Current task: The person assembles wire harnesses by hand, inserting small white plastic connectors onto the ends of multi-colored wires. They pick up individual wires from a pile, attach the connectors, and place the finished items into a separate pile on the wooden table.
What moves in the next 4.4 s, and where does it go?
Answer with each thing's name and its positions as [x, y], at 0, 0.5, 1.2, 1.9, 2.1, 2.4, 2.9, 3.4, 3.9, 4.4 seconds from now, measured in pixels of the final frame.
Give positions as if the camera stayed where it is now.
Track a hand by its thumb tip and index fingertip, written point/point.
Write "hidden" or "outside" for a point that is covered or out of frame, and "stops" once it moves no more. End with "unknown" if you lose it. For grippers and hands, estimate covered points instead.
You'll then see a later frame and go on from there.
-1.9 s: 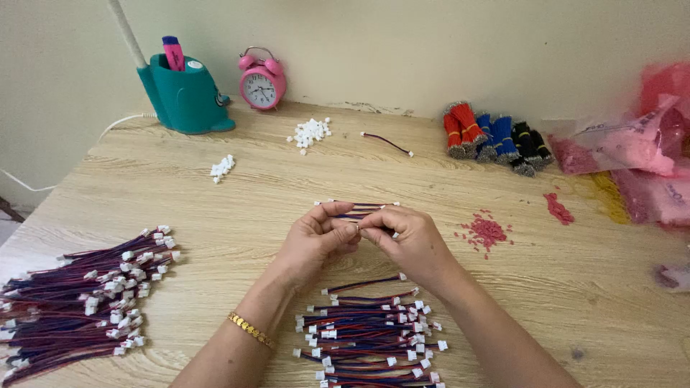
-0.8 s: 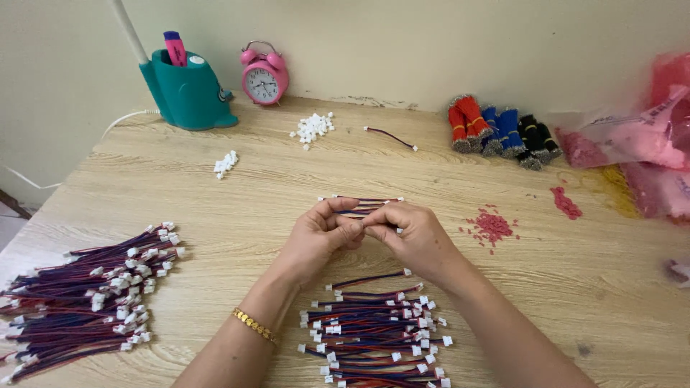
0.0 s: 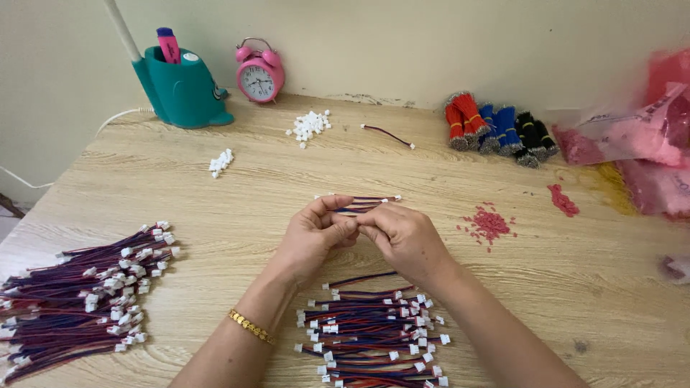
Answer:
red-blue-black wire harness with white connectors: [356, 220] [357, 224] [358, 226] [362, 231] [363, 232] [361, 230] [359, 227] [356, 222] [361, 220] [374, 222]
red-blue-black wire harness with white connectors: [363, 278] [363, 278] [363, 278] [363, 278] [363, 278] [363, 278] [363, 278] [363, 278] [350, 277] [376, 227]
left hand: [355, 223]/[350, 201] [354, 224]/[349, 201] [354, 226]/[351, 202] [360, 230]/[358, 205] [363, 233]/[360, 207] [362, 231]/[362, 207] [360, 228]/[356, 200] [360, 225]/[360, 204] [332, 214]/[335, 193] [353, 228]/[357, 219]
right hand: [360, 224]/[356, 227] [366, 226]/[358, 226] [370, 233]/[358, 231] [370, 234]/[362, 237] [366, 235]/[366, 237] [362, 235]/[362, 238] [368, 230]/[361, 231] [362, 229]/[353, 225] [358, 280]/[365, 273] [396, 222]/[397, 220]

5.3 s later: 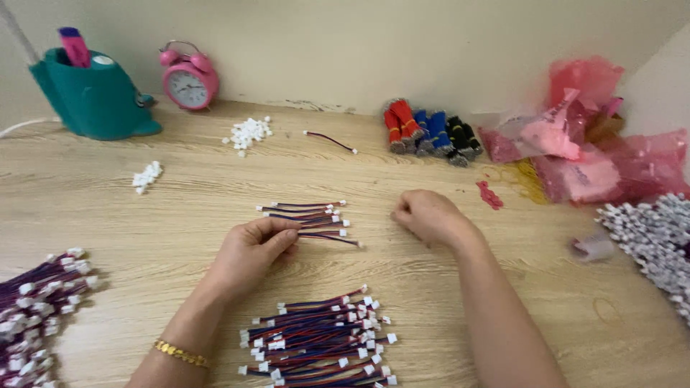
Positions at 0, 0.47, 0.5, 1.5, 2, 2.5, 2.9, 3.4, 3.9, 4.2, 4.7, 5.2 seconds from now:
red-blue-black wire harness with white connectors: [326, 237] [307, 233] [307, 233] [303, 226] [302, 224] [300, 224] [298, 224] [304, 223] [304, 221] [302, 222] stops
left hand: [293, 235]/[297, 228] [290, 226]/[294, 219] [290, 226]/[294, 220] [304, 229]/[303, 216] [306, 226]/[301, 213] [301, 226]/[298, 211] [303, 228]/[299, 215] [300, 224]/[296, 212] [299, 223]/[295, 212] [297, 223]/[292, 211] [300, 224]/[296, 212] [304, 227]/[300, 214]
right hand: [395, 214]/[400, 220] [327, 235]/[320, 234] [322, 237]/[316, 236] [302, 236]/[294, 214] [308, 230]/[300, 217] [306, 229]/[303, 222] [307, 231]/[302, 233] [318, 218]/[322, 213] [321, 217]/[316, 209] [315, 230]/[311, 215] [307, 231]/[302, 226] [305, 234]/[301, 226]

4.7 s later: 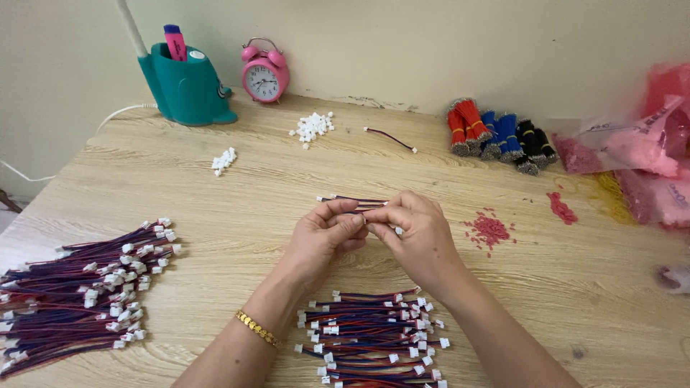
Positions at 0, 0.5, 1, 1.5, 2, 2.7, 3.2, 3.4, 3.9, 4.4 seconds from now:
red-blue-black wire harness with white connectors: [363, 218] [364, 220] [363, 220] [363, 222] [365, 221] [366, 224] [368, 229] [370, 229] [370, 231] [371, 238]
left hand: [360, 219]/[356, 207] [364, 222]/[360, 209] [359, 221]/[357, 206] [360, 223]/[357, 205] [360, 223]/[358, 203] [359, 222]/[357, 201] [367, 227]/[365, 207] [366, 227]/[364, 205] [366, 229]/[364, 206] [371, 237]/[369, 210]
right hand: [369, 226]/[365, 221] [367, 229]/[364, 221] [367, 226]/[362, 222] [367, 232]/[362, 227] [369, 228]/[365, 225] [373, 227]/[368, 227] [374, 231]/[370, 231] [373, 233]/[371, 231] [375, 232]/[371, 233] [374, 241]/[372, 239]

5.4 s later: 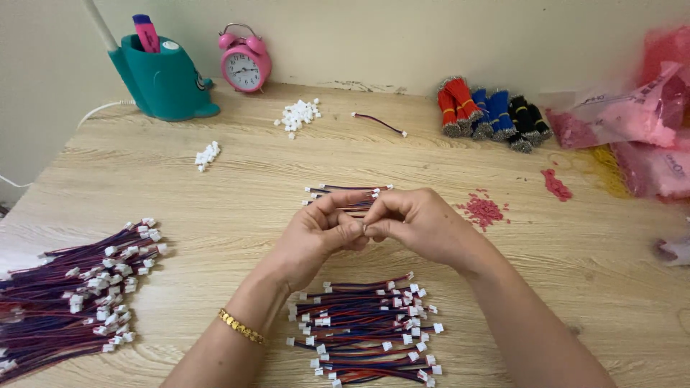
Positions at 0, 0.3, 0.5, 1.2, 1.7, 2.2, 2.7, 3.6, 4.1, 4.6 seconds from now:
red-blue-black wire harness with white connectors: [363, 227] [358, 224] [353, 219] [345, 210] hidden hidden hidden hidden hidden hidden
red-blue-black wire harness with white connectors: [369, 283] [369, 283] [369, 283] [369, 283] [356, 246] [371, 230] [371, 223] [371, 219] [351, 210] [355, 210]
left hand: [363, 226]/[364, 197] [354, 221]/[354, 193] [351, 218]/[349, 190] [318, 198]/[316, 187] [342, 202]/[349, 209] [344, 220]/[347, 215] [336, 207]/[339, 208] [340, 215]/[343, 205] [341, 210]/[344, 202] [350, 213]/[345, 198]
right hand: [365, 229]/[363, 227] [364, 227]/[356, 225] [358, 227]/[350, 223] [345, 259]/[351, 261] [357, 251]/[366, 245] [374, 219]/[370, 219] [456, 209]/[463, 210] [421, 186]/[414, 176] [365, 216]/[362, 208] [363, 216]/[349, 192]

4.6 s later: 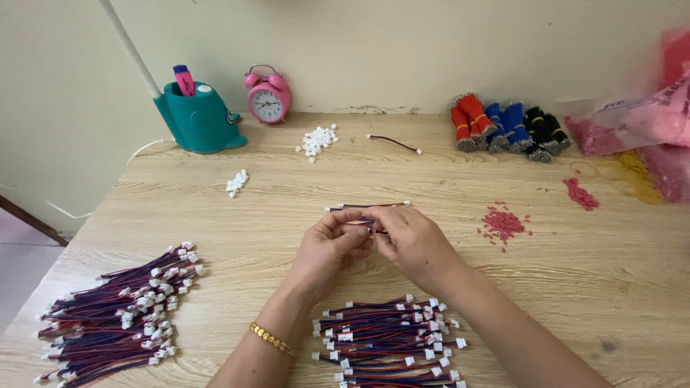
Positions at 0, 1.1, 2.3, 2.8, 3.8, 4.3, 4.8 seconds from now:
right hand: [379, 233]/[364, 211] [369, 233]/[369, 230] [370, 228]/[366, 228] [368, 229]/[367, 228] [373, 234]/[368, 230] [377, 235]/[372, 230] [379, 223]/[373, 216]

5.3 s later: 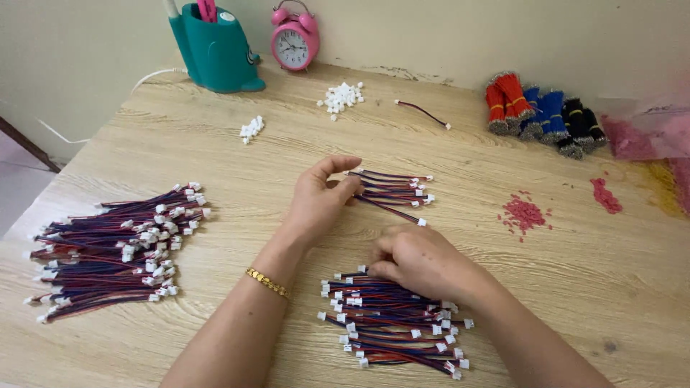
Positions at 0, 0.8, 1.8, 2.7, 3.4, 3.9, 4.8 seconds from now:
red-blue-black wire harness with white connectors: [383, 276] [416, 223] [404, 229] [395, 196] stops
left hand: [357, 182]/[356, 164] [378, 208]/[383, 206] [373, 193]/[376, 190] [390, 195]/[389, 192] [392, 199]/[391, 184] stops
right hand: [369, 269]/[377, 264] [426, 205]/[422, 198] [498, 193]/[499, 201] [399, 205]/[398, 196] [398, 206]/[399, 199] [399, 204]/[400, 201] [398, 202]/[394, 198]

